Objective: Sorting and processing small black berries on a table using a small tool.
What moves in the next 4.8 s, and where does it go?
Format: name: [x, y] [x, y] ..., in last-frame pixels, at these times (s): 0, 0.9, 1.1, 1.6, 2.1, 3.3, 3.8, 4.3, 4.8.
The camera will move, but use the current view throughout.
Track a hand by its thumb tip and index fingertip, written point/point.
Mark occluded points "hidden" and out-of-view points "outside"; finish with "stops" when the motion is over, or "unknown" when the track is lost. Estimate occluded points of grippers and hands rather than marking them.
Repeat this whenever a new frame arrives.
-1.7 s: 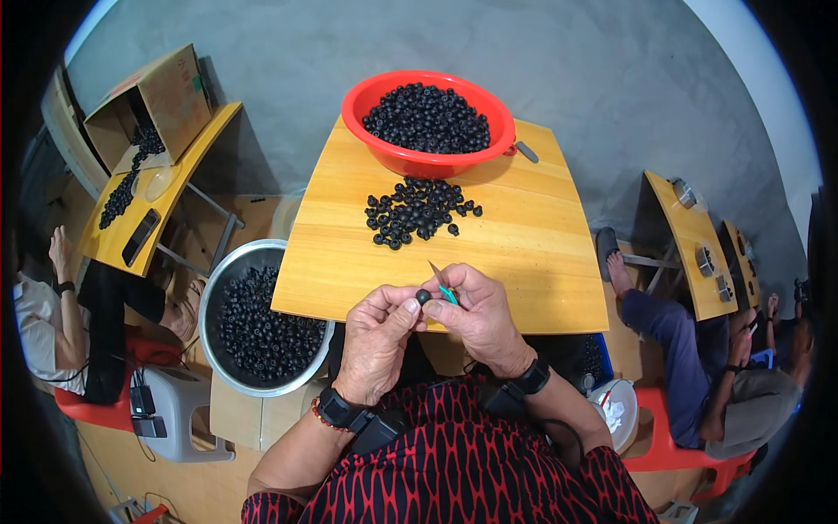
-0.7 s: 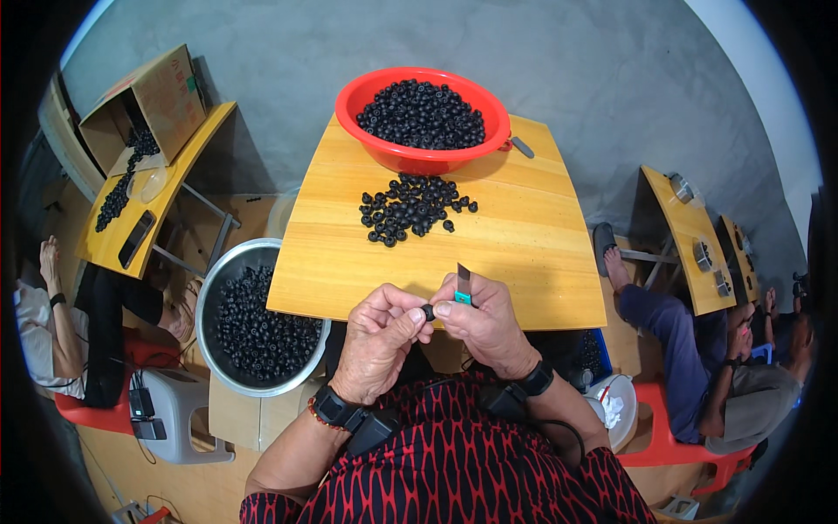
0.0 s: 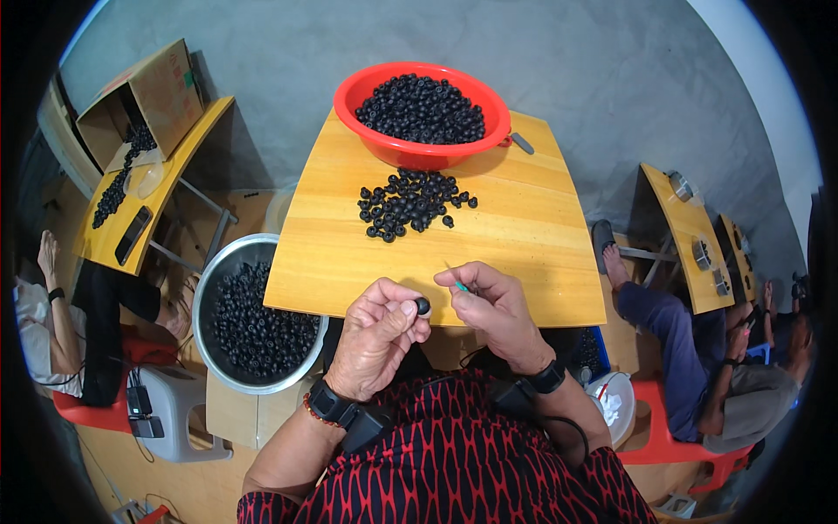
small knife with teal handle: [458, 283] [444, 310] [444, 310] [467, 276] [445, 322] [463, 217] [481, 243] [469, 293] [468, 314]
small black berry: [448, 221] [448, 221] [448, 221] [448, 221] [448, 221] [448, 221] [450, 253] [429, 304] [431, 310]
left hand: [408, 305]/[412, 299] [406, 301]/[410, 295] [401, 301]/[409, 297] [403, 304]/[404, 298] [408, 305]/[412, 298] [229, 274]/[224, 269] [249, 263]/[234, 254] [417, 307]/[421, 298] [417, 309]/[419, 300]
right hand: [454, 300]/[442, 285] [445, 323]/[440, 307] [445, 323]/[438, 306] [470, 293]/[469, 283] [428, 323]/[427, 301] [456, 223]/[461, 217] [453, 262]/[450, 249] [435, 313]/[421, 288] [435, 323]/[431, 300]

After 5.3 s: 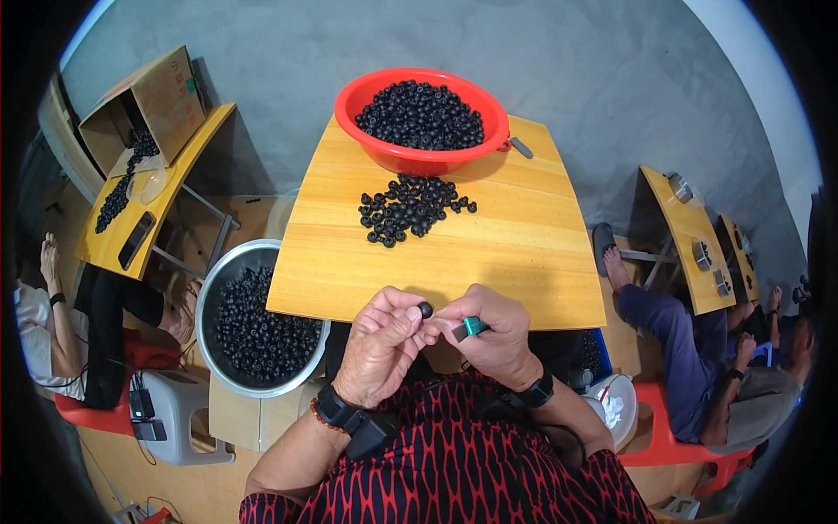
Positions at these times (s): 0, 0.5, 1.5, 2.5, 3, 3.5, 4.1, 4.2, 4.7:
small knife with teal handle: [469, 327] [452, 316] [473, 273] [470, 313] [461, 328] [441, 313] [408, 235] [403, 236] [441, 253]
small black berry: [399, 236] [399, 236] [399, 236] [399, 236] [399, 236] [399, 236] [398, 236] [396, 238] [426, 258]
left hand: [412, 310]/[417, 300] [409, 308]/[413, 302] [408, 311]/[409, 309] [412, 309]/[418, 302] [408, 306]/[414, 300] [406, 306]/[411, 301] [223, 285]/[226, 277] [221, 290]/[225, 285] [264, 265]/[261, 259]
right hand: [439, 326]/[445, 318] [455, 326]/[447, 312] [480, 291]/[470, 278] [446, 323]/[445, 306] [443, 331]/[442, 315] [442, 323]/[440, 307] [407, 244]/[406, 233] [406, 243]/[404, 234] [433, 262]/[433, 256]

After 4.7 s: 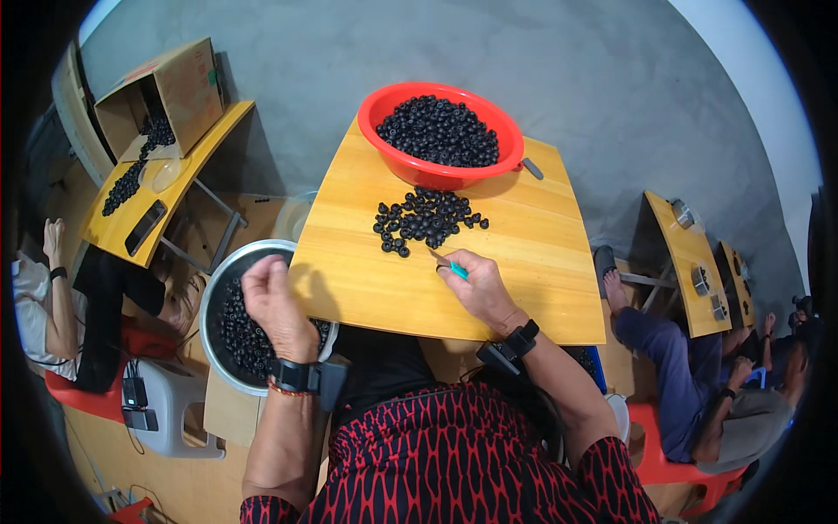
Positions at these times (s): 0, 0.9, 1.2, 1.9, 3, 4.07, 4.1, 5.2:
small knife with teal handle: [450, 265] [473, 325] [461, 345] [465, 327] [494, 283] [480, 309] [479, 312] [473, 299]
small black berry: [439, 269] [435, 312] [436, 316] [437, 316] [441, 324] stops
left hand: [278, 265]/[274, 259] [421, 308]/[427, 309] [424, 311]/[425, 313] [423, 312]/[427, 310] [426, 317]/[432, 315] stops
right hand: [443, 274]/[443, 268] [444, 327]/[441, 302] [442, 334]/[446, 318] [466, 338]/[461, 320] [500, 297]/[495, 287] [471, 327]/[473, 311] [473, 326]/[472, 311] [482, 313]/[479, 299]

